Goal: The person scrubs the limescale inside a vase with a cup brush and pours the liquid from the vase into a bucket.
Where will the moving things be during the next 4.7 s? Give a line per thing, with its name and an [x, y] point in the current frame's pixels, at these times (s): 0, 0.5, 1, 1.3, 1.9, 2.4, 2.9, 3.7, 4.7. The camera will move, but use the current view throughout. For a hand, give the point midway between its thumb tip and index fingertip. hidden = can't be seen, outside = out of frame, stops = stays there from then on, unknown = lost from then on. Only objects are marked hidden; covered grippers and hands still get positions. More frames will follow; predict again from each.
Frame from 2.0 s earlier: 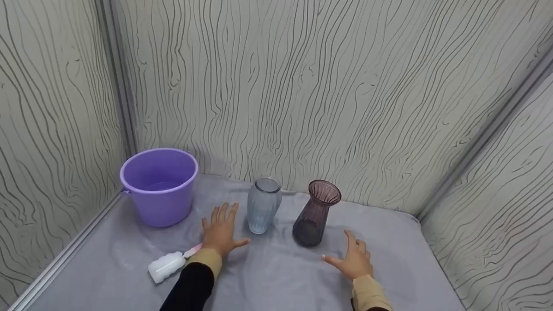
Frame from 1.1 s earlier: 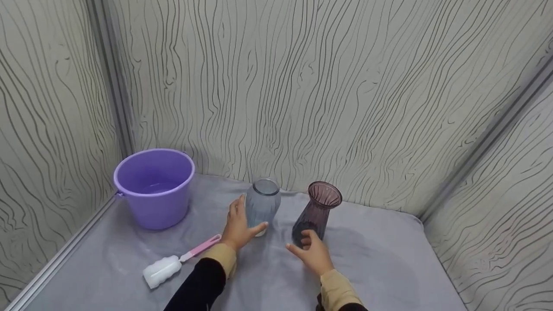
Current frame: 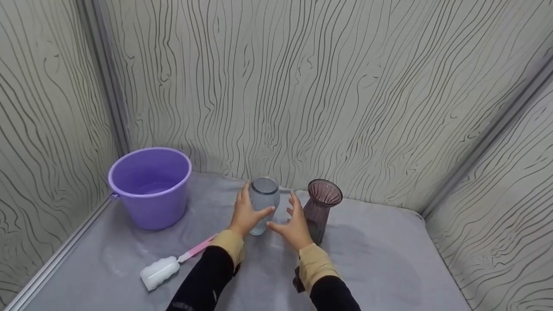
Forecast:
light blue glass vase: [263, 205] [263, 205] [262, 207] [261, 206] [260, 208] [261, 213] [268, 218] [276, 230] [283, 251]
left hand: [267, 201] [268, 202] [266, 208] [265, 211] [265, 215] [267, 218] [273, 222] [283, 234] [290, 253]
right hand: [286, 215] [280, 214] [278, 215] [276, 215] [272, 218] [274, 222] [280, 225] [289, 237] [296, 254]

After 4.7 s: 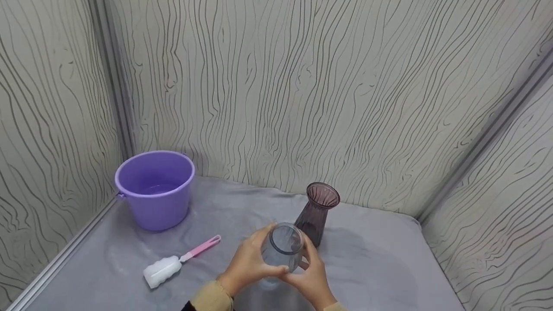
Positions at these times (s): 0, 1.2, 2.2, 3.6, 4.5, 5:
left hand: [289, 252] [285, 255] [285, 255] [240, 242] [220, 251] [218, 250]
right hand: [295, 254] [291, 259] [287, 261] stops

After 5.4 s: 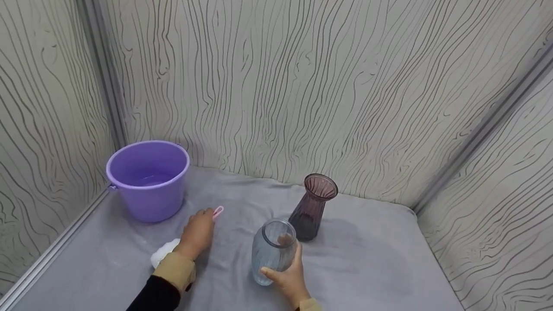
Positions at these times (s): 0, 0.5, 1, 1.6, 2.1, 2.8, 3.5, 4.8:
white sponge cup brush with pink handle: [179, 244] [211, 213] [223, 199] [233, 208] [256, 217] [270, 223] [280, 231] [279, 241]
left hand: [221, 225] [242, 207] [239, 201] [227, 197] [246, 203] [269, 212] [290, 220] [295, 224]

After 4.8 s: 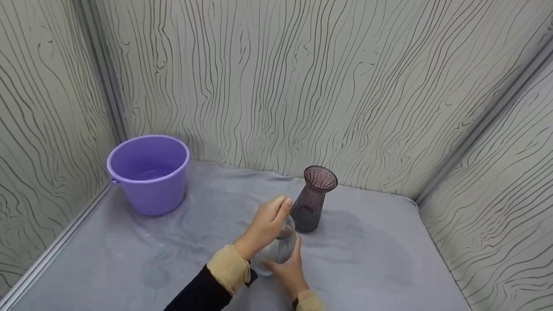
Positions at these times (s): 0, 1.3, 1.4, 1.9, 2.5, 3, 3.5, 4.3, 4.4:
white sponge cup brush with pink handle: [277, 232] hidden hidden [275, 245] stops
left hand: [295, 215] [304, 228] [303, 229] [294, 231] [293, 227] [294, 235] stops

